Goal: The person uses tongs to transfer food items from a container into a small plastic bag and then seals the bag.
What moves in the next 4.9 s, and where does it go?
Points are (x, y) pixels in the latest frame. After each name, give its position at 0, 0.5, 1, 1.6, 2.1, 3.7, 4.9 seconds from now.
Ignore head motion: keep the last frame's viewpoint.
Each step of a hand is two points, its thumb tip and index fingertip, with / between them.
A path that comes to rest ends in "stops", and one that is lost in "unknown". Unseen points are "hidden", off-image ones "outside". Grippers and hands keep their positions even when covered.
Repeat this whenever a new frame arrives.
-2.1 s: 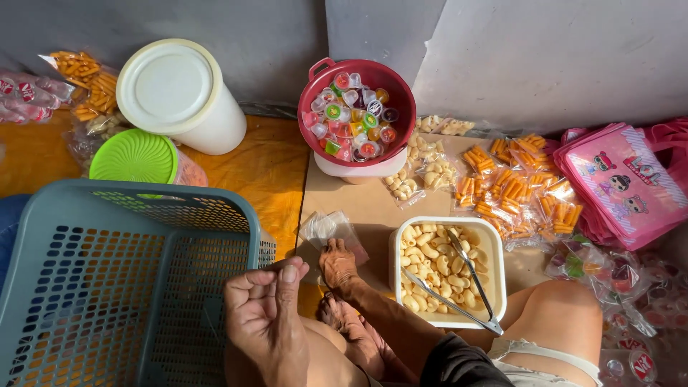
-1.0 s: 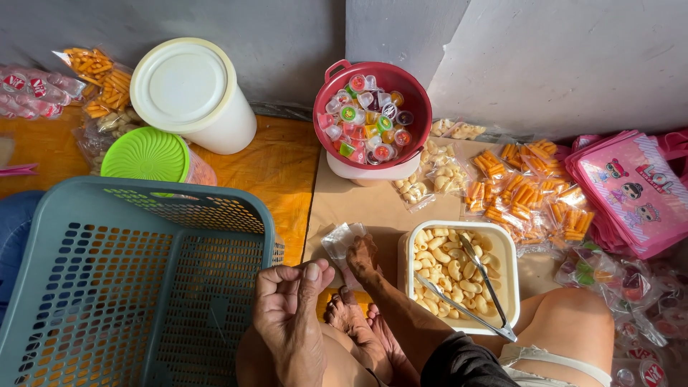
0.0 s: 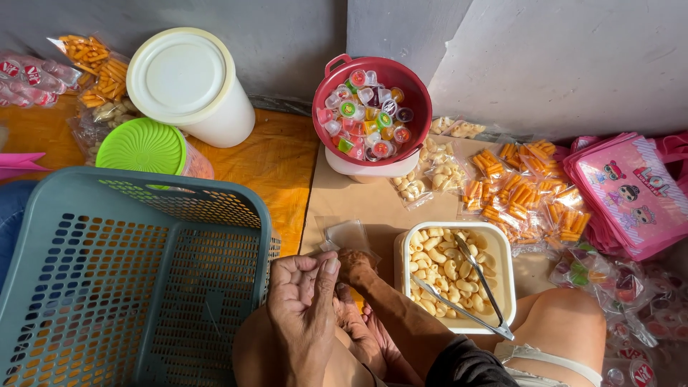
metal tongs: (472, 296) (472, 296) (472, 296) (497, 296) (513, 327) (512, 294) (502, 286)
small clear plastic bag: (342, 288) hidden hidden hidden hidden outside outside
left hand: (333, 267)/(318, 268) (369, 269)/(352, 272) (452, 285)/(452, 279) (458, 272)/(444, 264) (470, 285)/(455, 268) (431, 251)/(421, 243) (426, 253)/(420, 245)
right hand: (338, 261)/(338, 240) (392, 286)/(377, 217) (489, 303)/(517, 254) (518, 327)/(523, 301) (536, 365)/(529, 330) (525, 317)/(533, 301) (517, 308)/(521, 299)

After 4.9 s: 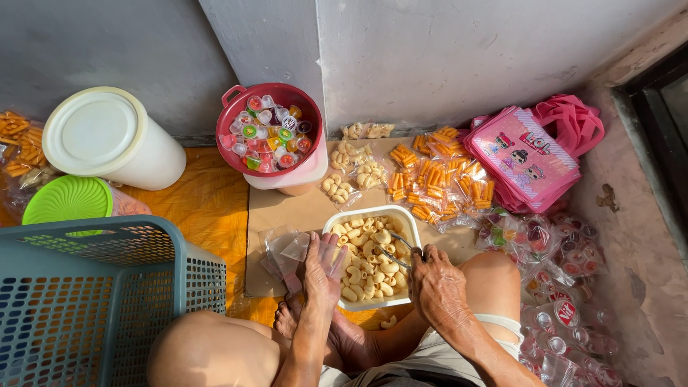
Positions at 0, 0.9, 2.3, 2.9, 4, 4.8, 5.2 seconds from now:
metal tongs: (400, 254) (388, 282) (403, 256) (374, 250) (377, 277) (367, 279) (368, 277)
small clear plastic bag: (315, 253) (312, 250) (299, 249) (298, 248) (304, 245) (312, 243) (315, 247)
left hand: (312, 235)/(319, 233) (299, 236)/(308, 230) (275, 248)/(310, 235) (263, 258)/(302, 234) (272, 255)/(304, 232) (307, 234)/(311, 223) (303, 235)/(316, 229)
right hand: (415, 270)/(417, 261) (418, 304)/(409, 294) (416, 271)/(416, 251) (386, 263)/(386, 249) (405, 297)/(397, 293) (387, 295)/(385, 279) (388, 301)/(387, 272)

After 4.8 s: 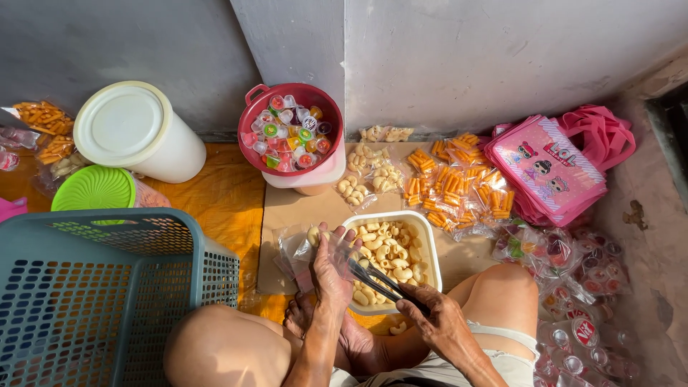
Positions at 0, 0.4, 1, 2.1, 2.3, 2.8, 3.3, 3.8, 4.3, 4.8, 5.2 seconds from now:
small clear plastic bag: (327, 245) (329, 249) (331, 245) (333, 245) (337, 245) (334, 247) (327, 247) (335, 247) (336, 247) (339, 245) (341, 243)
pale macaroni-shaped snack pieces: (315, 235) (317, 240) (321, 233) (322, 232) (324, 233) (322, 236) (318, 238) (329, 236) (331, 236) (330, 234) (337, 234)
left hand: (322, 236)/(326, 225) (318, 236)/(331, 231) (332, 235)/(333, 220) (324, 236)/(331, 218) (318, 233)/(335, 219) (322, 233)/(337, 224) (320, 236)/(330, 229) (335, 237)/(345, 228) (338, 240)/(355, 235) (337, 237)/(342, 227) (322, 244)/(347, 230)
right hand: (400, 302)/(398, 285) (400, 308)/(401, 279) (401, 299)/(400, 315) (408, 301)/(404, 282) (408, 308)/(407, 278) (407, 303)/(405, 275) (413, 301)/(407, 280) (405, 298)/(403, 276) (398, 304)/(397, 279) (404, 305)/(403, 279) (396, 305)/(396, 279)

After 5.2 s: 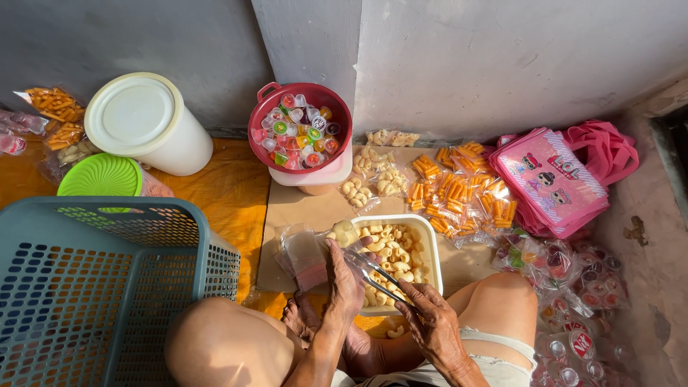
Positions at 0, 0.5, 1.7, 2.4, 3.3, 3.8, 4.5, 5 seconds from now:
metal tongs: (385, 281) (384, 277) (380, 277) (397, 251) (390, 274) (372, 274) (381, 275) (381, 279)
small clear plastic bag: (346, 241) (346, 237) (332, 244) (327, 252) (321, 250) (322, 252) (330, 250) (335, 249)
pale macaroni-shaped snack pieces: (343, 232) (342, 228) (322, 236) (315, 250) (311, 249) (313, 250) (319, 246) (323, 241)
left hand: (328, 241)/(352, 229) (332, 237)/(343, 228) (327, 233)/(325, 225) (313, 237)/(311, 231) (301, 236)/(317, 236) (307, 237)/(314, 236) (320, 238)/(322, 233) (335, 236)/(330, 227)
right hand: (398, 305)/(400, 279) (399, 302)/(400, 278) (410, 306)/(408, 276) (419, 265)/(413, 260) (414, 306)/(411, 290) (393, 304)/(395, 287) (401, 307)/(402, 289) (404, 300)/(399, 275)

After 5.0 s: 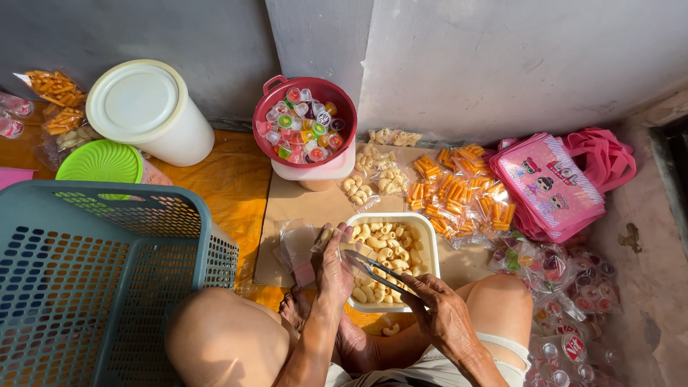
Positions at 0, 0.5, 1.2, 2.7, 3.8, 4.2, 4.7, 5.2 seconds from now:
metal tongs: (384, 276) (381, 271) (394, 254) (404, 256) (387, 240) (410, 257) (404, 269) (391, 267)
left hand: (338, 232)/(332, 223) (332, 232)/(331, 227) (319, 234)/(322, 231) (319, 231)/(324, 231) (314, 233)/(316, 230) (313, 232)/(319, 231) (315, 230)/(320, 226) (320, 229)/(321, 220)
right hand: (405, 297)/(402, 273) (403, 297)/(403, 271) (422, 263)/(414, 250) (433, 267)/(422, 254) (409, 254)/(407, 254) (439, 274)/(430, 253) (431, 292)/(425, 266) (419, 287)/(411, 263)

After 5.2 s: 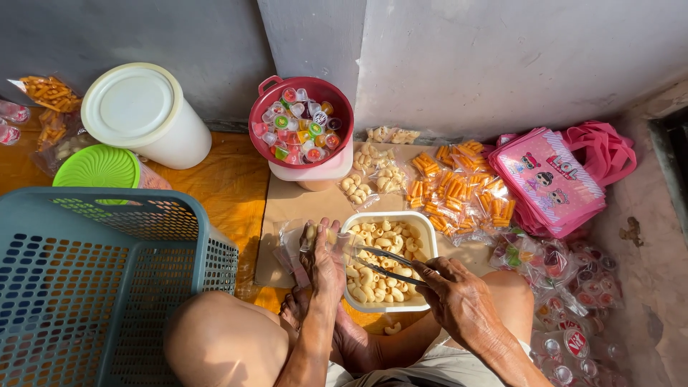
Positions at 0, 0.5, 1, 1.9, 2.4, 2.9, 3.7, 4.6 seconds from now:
metal tongs: (392, 267) (397, 268) (395, 266) (408, 266) (405, 264) (404, 269) (403, 264) (402, 262)
small clear plastic bag: (329, 240) (333, 241) (336, 239) (343, 236) stops
pale macaroni-shaped snack pieces: (314, 233) (319, 235) (326, 232) (336, 231) stops
left hand: (321, 229)/(321, 219) (333, 234)/(331, 225) (343, 233)/(337, 221) (356, 241)/(343, 221) (355, 240)/(343, 220) (355, 235)/(344, 219) (352, 236)/(343, 219) (356, 237)/(352, 221)
right hand: (421, 286)/(412, 262) (427, 288)/(419, 264) (426, 285)/(419, 261) (431, 287)/(427, 257) (430, 288)/(426, 259) (430, 290)/(423, 265) (426, 285)/(422, 258) (421, 286)/(421, 257)

